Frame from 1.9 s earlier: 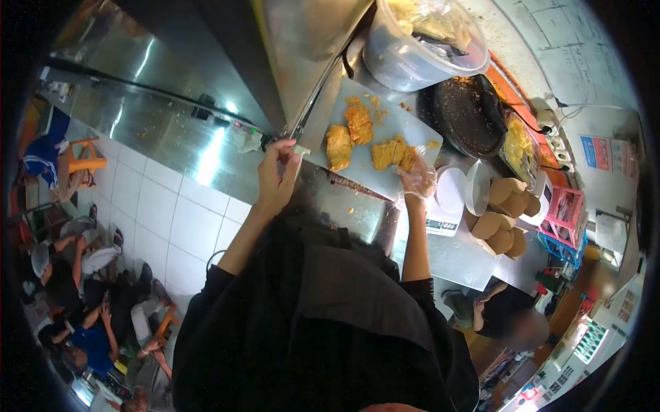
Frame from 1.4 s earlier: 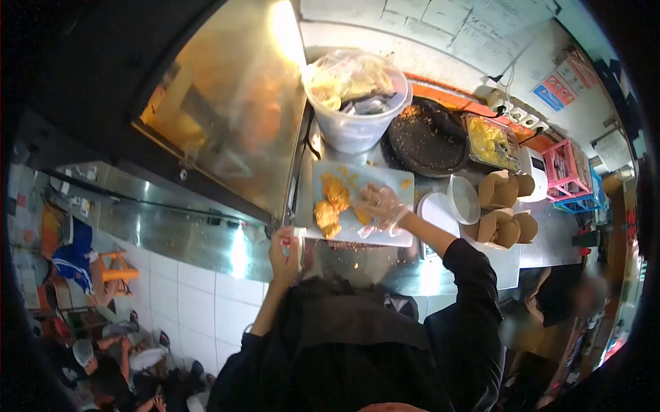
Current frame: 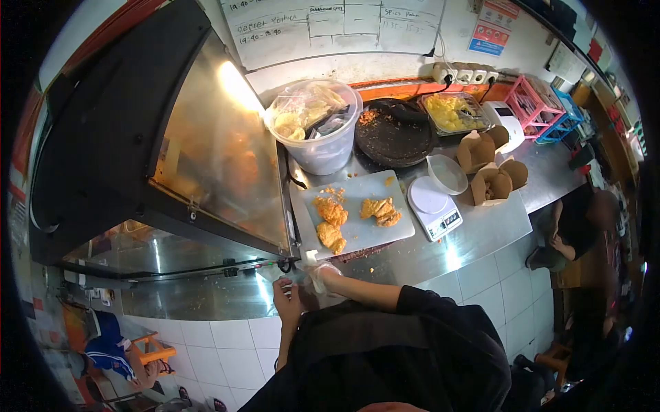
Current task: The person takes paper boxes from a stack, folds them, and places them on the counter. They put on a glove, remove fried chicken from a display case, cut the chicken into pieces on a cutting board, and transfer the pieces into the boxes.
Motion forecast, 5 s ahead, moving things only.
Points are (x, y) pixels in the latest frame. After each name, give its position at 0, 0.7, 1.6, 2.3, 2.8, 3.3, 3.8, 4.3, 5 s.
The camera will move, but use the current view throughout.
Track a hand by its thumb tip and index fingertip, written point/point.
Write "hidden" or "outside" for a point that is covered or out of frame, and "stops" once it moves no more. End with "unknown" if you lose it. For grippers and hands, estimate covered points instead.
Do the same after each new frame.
large knife with white handle: (305, 237) (394, 206) (397, 216) (391, 214) (392, 217) (325, 234) (303, 229) stops
sliced fried chicken piece: (381, 211) (381, 211) (381, 211) (381, 211) (381, 211) (381, 211) (381, 211) (369, 209) (383, 195)
left hand: (296, 284)/(288, 280) (347, 203)/(344, 198) (384, 173)/(385, 173) (367, 165)/(369, 164) (365, 161)/(366, 159) (314, 216)/(314, 209) (304, 261)/(305, 256) (309, 268)/(311, 265) (332, 251)/(335, 248)
right hand: (304, 269)/(304, 272) (413, 235)/(417, 239) (414, 224)/(424, 238) (406, 222)/(418, 234) (410, 230)/(415, 233) (343, 264)/(343, 257) (334, 260)/(332, 246) (351, 211)/(361, 192) (394, 181)/(386, 181)

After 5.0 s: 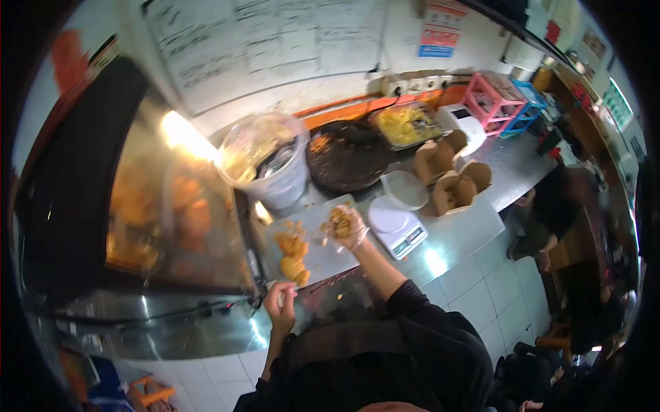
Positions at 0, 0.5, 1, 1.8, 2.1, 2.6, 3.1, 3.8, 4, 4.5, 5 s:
large knife with white handle: (268, 257) (268, 257) (268, 257) (268, 257) (268, 257) (264, 267) (323, 260) (340, 251) (339, 248) (336, 251) (333, 252)
sliced fried chicken piece: (339, 222) (433, 157) (432, 165) stops
orange-brown fried chicken piece: (292, 244) (292, 244) (292, 244) (313, 231) (332, 234) stops
left hand: (290, 288)/(293, 285) (329, 251)/(332, 249) (319, 259)/(319, 255) (267, 316)/(260, 309) (268, 317)/(264, 311) (258, 321)/(255, 318) (281, 281)/(280, 278) (346, 196)/(345, 197) (342, 191)/(343, 193) (337, 194)/(337, 195) (334, 192)/(335, 194)
right hand: (347, 208)/(339, 209) (425, 153)/(421, 148) (423, 151)/(421, 153) (306, 242)/(302, 230) (301, 269)/(298, 257) (275, 306)/(285, 275) (338, 290)/(336, 287) (353, 267)/(353, 279) (352, 264)/(352, 277) (349, 270)/(351, 278) (348, 269)/(347, 279)

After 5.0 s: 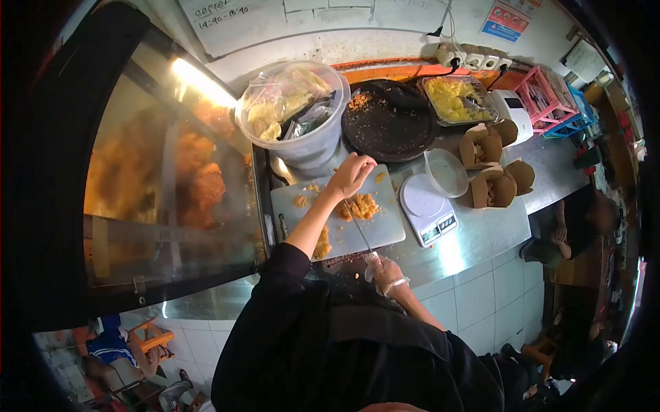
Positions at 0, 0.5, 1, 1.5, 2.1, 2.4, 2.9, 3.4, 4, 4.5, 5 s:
large knife with white handle: (361, 232) (353, 227) (375, 230) (383, 229) (383, 226) (402, 213) (388, 215) (386, 223) (379, 228) (374, 225) (375, 220)
left hand: (372, 166)/(373, 167) (365, 168)/(364, 170) (392, 176)/(390, 172) (398, 166)/(396, 162) (389, 162)/(388, 165) (336, 156)/(346, 152) (300, 209)/(309, 206) (338, 183)/(341, 182) (345, 177)/(351, 180) (333, 176)/(339, 174) (316, 168)/(326, 165)
right hand: (373, 255)/(369, 262) (365, 250)/(363, 258) (387, 252)/(384, 260) (396, 253)/(390, 264) (394, 244)/(392, 259) (419, 233)/(418, 240) (418, 230)/(427, 237) (412, 234)/(416, 242) (401, 237)/(407, 246) (393, 234)/(404, 242) (397, 222)/(414, 240)

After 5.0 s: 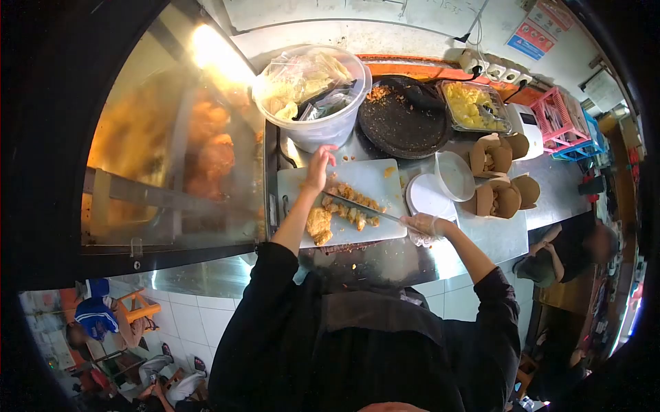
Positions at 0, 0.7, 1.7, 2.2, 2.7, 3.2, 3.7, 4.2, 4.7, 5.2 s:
large knife with white handle: (379, 213) (325, 235) (290, 223) stops
orange-brown fried chicken piece: (354, 206) (354, 206) (348, 207) (352, 208) (347, 210) (405, 186) (522, 139) hidden hidden hidden
golden fried chicken piece: (320, 226) (320, 226) (320, 226) (320, 226) (320, 226) (320, 226) (320, 226) (320, 226) (320, 226) (326, 214)
left hand: (328, 153)/(337, 151) (286, 253)/(294, 246) (265, 284)/(269, 281) (255, 283)/(258, 282) (272, 272)/(276, 272) (315, 253)/(319, 253) (377, 233)/(379, 232) (375, 232)/(378, 231) (318, 260)/(319, 256) (269, 275)/(272, 272)
right hand: (401, 217)/(416, 238) (350, 255)/(347, 269) (321, 204)/(355, 182) (332, 204)/(341, 194) (335, 214)/(336, 203) (404, 175)/(410, 173) (521, 132)/(524, 133) (519, 132)/(515, 132) (485, 132)/(484, 123) (323, 220)/(323, 212)

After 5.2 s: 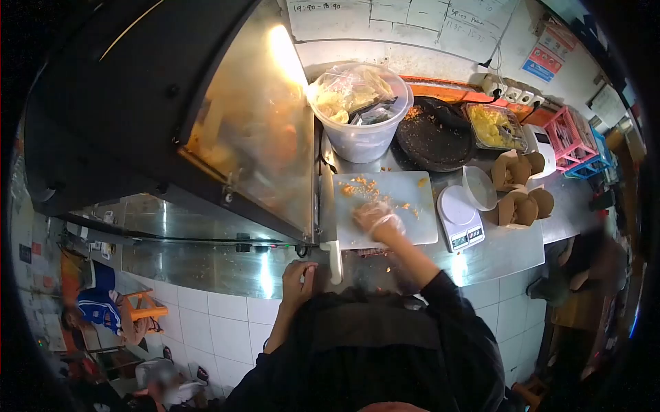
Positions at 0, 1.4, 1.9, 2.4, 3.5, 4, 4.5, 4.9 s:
large knife with white handle: (329, 222) (403, 221) (403, 219) (395, 220) (405, 214) (404, 217) (412, 208) (409, 207)
golden fried chicken piece: (365, 217) (389, 204) stops
left hand: (312, 267)/(315, 266) (409, 173)/(408, 172) (405, 166)/(405, 163) (394, 171)/(394, 167) (412, 162)/(411, 162) (410, 166)/(408, 166) (412, 156)/(412, 156) (411, 159)/(409, 160)
right hand: (362, 223)/(361, 217) (419, 240)/(418, 236) (417, 233)/(420, 238) (411, 232)/(416, 239) (420, 222)/(422, 232) (416, 229)/(422, 239) (427, 219)/(431, 227) (421, 222)/(425, 226)

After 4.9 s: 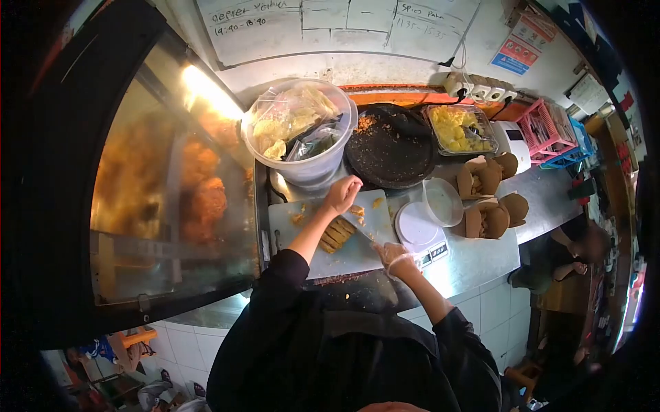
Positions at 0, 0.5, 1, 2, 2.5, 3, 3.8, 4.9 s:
large knife with white handle: (363, 233) (382, 231) (378, 255) (353, 251) (350, 250) (347, 250) (348, 249) (285, 231)
golden fried chicken piece: (339, 231) (339, 231) (336, 248) (335, 247) (335, 247) (335, 247) (335, 247) (323, 245)
left hand: (360, 184)/(360, 184) (336, 200)/(342, 196) (316, 215)/(322, 212) (324, 212)/(328, 213) (319, 211)/(325, 208) (318, 211)/(323, 208) (294, 213)/(299, 206) (287, 292)/(295, 292)
right hand: (376, 249)/(382, 250) (401, 241)/(412, 244) (403, 269)/(416, 272) (370, 257)/(381, 257) (369, 256)/(373, 256) (367, 257)/(378, 257) (365, 260)/(378, 269) (308, 250)/(312, 236)

